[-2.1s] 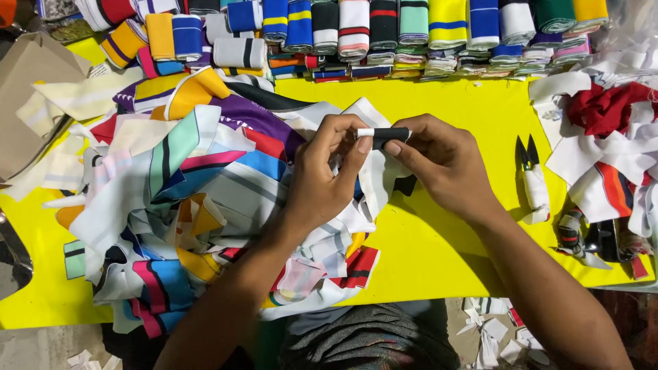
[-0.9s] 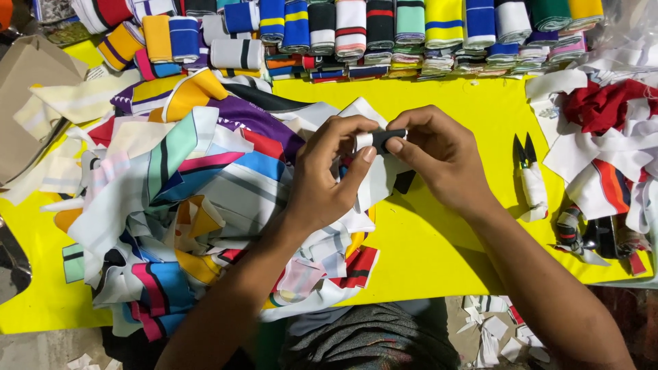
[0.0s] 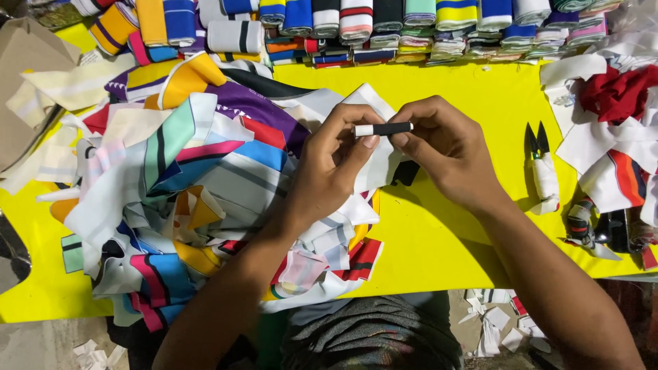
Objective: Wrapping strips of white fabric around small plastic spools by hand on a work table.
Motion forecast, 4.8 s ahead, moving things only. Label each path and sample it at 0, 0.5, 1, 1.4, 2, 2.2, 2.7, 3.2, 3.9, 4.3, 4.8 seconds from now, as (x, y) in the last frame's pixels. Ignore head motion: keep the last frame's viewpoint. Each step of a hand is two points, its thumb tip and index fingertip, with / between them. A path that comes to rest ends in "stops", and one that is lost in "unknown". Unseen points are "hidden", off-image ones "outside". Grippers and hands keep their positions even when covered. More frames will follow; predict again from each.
left hand: (369, 136)/(379, 125) (375, 141)/(382, 133) (375, 136)/(373, 122) (376, 136)/(377, 124) (372, 135)/(375, 123) (373, 140)/(373, 125) (373, 138)/(368, 112) (371, 134)/(370, 122) stops
right hand: (400, 138)/(392, 122) (413, 138)/(392, 124) (397, 138)/(390, 126) (399, 136)/(391, 123) (395, 143)/(391, 126) (398, 140)/(395, 123) (410, 135)/(400, 121) (395, 134)/(390, 112) (405, 127)/(405, 114) (408, 127)/(401, 113) (405, 132)/(398, 113)

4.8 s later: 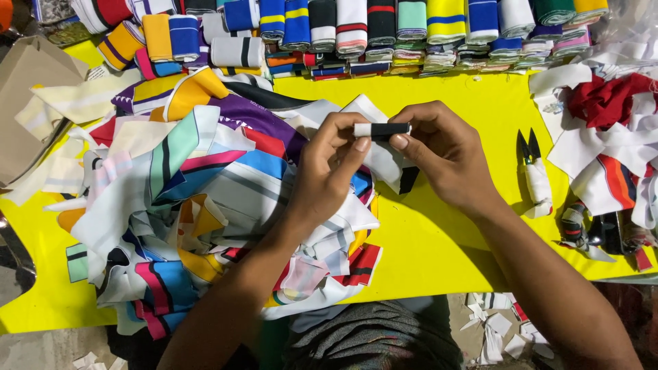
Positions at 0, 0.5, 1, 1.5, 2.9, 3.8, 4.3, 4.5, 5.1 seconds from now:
left hand: (363, 141)/(369, 128) (365, 139)/(366, 120) (369, 144)/(370, 133) (370, 141)/(371, 124) (368, 141)/(372, 129) (376, 151)/(370, 128) (370, 148)/(369, 132) (371, 152)/(368, 135) (347, 131)/(370, 116)
right hand: (400, 140)/(393, 121) (409, 136)/(394, 106) (399, 134)/(388, 121) (396, 141)/(389, 122) (397, 136)/(379, 120) (392, 143)/(383, 130) (401, 138)/(388, 126) (393, 143)/(379, 132) (406, 139)/(399, 122)

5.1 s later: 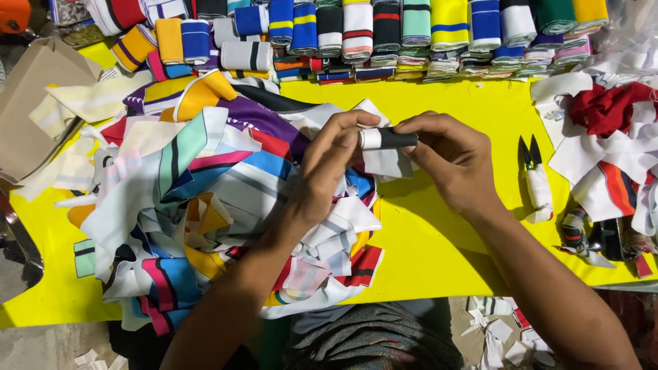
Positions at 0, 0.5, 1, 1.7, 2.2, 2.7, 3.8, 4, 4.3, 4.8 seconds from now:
left hand: (352, 134)/(374, 120) (375, 150)/(375, 136) (376, 148)/(379, 134) (368, 150)/(383, 135) (375, 150)/(369, 123) (368, 140)/(370, 126) (369, 144)/(374, 128) (370, 146)/(376, 129) (368, 150)/(384, 137) (377, 152)/(372, 126)
right hand: (409, 143)/(402, 126) (396, 150)/(391, 126) (397, 149)/(393, 129) (404, 146)/(398, 129) (400, 149)/(394, 130) (394, 146)/(384, 130) (397, 144)/(390, 125) (402, 143)/(397, 123) (412, 154)/(403, 131) (397, 151)/(388, 134)

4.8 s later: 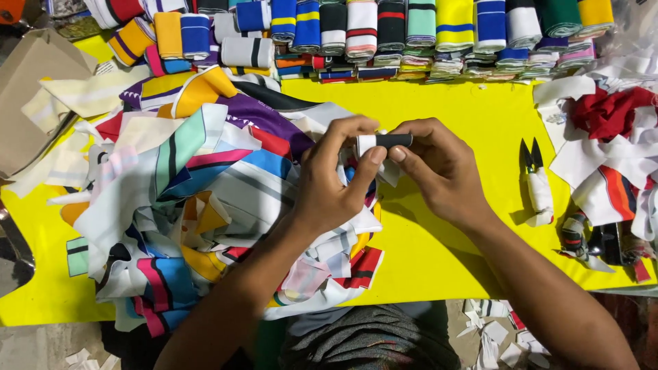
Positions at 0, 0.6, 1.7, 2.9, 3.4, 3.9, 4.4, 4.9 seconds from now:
black and white fabric strip roll: (385, 142) (389, 139) (387, 137) (385, 143) (389, 139) (490, 76) (508, 67) (481, 70)
left hand: (379, 152)/(375, 125) (378, 149)/(380, 138) (378, 147)/(381, 137) (375, 151)/(372, 117) (385, 154)/(373, 119) (421, 181)/(434, 146) (406, 179)/(406, 142) (424, 233)/(404, 226)
right hand: (399, 152)/(390, 134) (405, 148)/(398, 133) (402, 144)/(403, 106) (409, 150)/(398, 135) (403, 147)/(399, 128) (502, 92)/(510, 88) (525, 80)/(529, 70) (510, 77)/(511, 65)

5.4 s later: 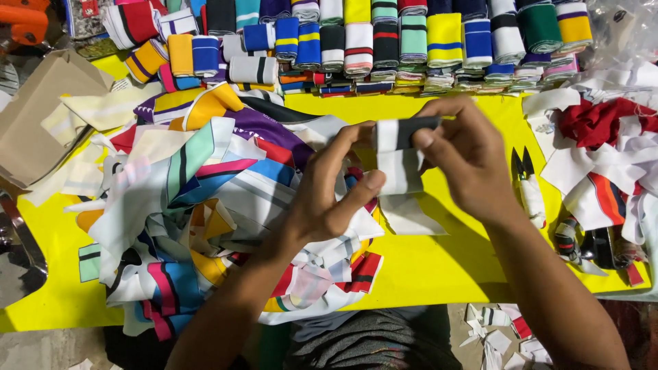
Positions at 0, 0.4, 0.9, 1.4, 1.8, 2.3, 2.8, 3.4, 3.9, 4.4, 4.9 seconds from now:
black and white fabric strip roll: (405, 134) (385, 149) (383, 144) (381, 149) (381, 148) (383, 145) (378, 143) (383, 145) (385, 148) (378, 147) (375, 149)
left hand: (379, 177)/(388, 137) (376, 163)/(375, 143) (369, 155)/(372, 136) (368, 154)/(369, 125) (372, 155)/(368, 128) (372, 155)/(374, 140) (367, 151)/(369, 137) (373, 158)/(376, 138) (375, 160)/(375, 144) (376, 157)/(373, 144) (373, 155)/(372, 145)
right hand: (420, 136)/(422, 125) (403, 153)/(394, 140) (400, 160)/(391, 138) (403, 156)/(392, 136) (399, 155)/(388, 139) (396, 155)/(387, 138) (398, 150)/(388, 119) (398, 151)/(389, 135) (404, 156)/(398, 132) (391, 153)/(386, 126) (390, 158)/(379, 143)

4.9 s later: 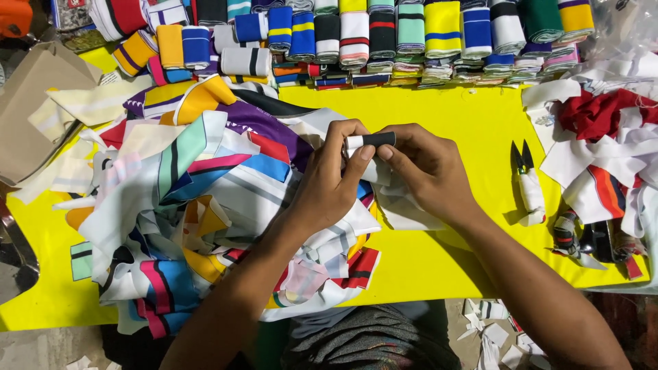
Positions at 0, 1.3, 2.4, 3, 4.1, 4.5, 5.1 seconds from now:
left hand: (367, 149)/(367, 138) (368, 149)/(364, 120) (371, 150)/(371, 134) (367, 151)/(369, 134) (369, 157)/(372, 140) (375, 155)/(371, 116) (370, 149)/(374, 136)
right hand: (386, 152)/(374, 137) (393, 147)/(391, 116) (389, 148)/(381, 133) stops

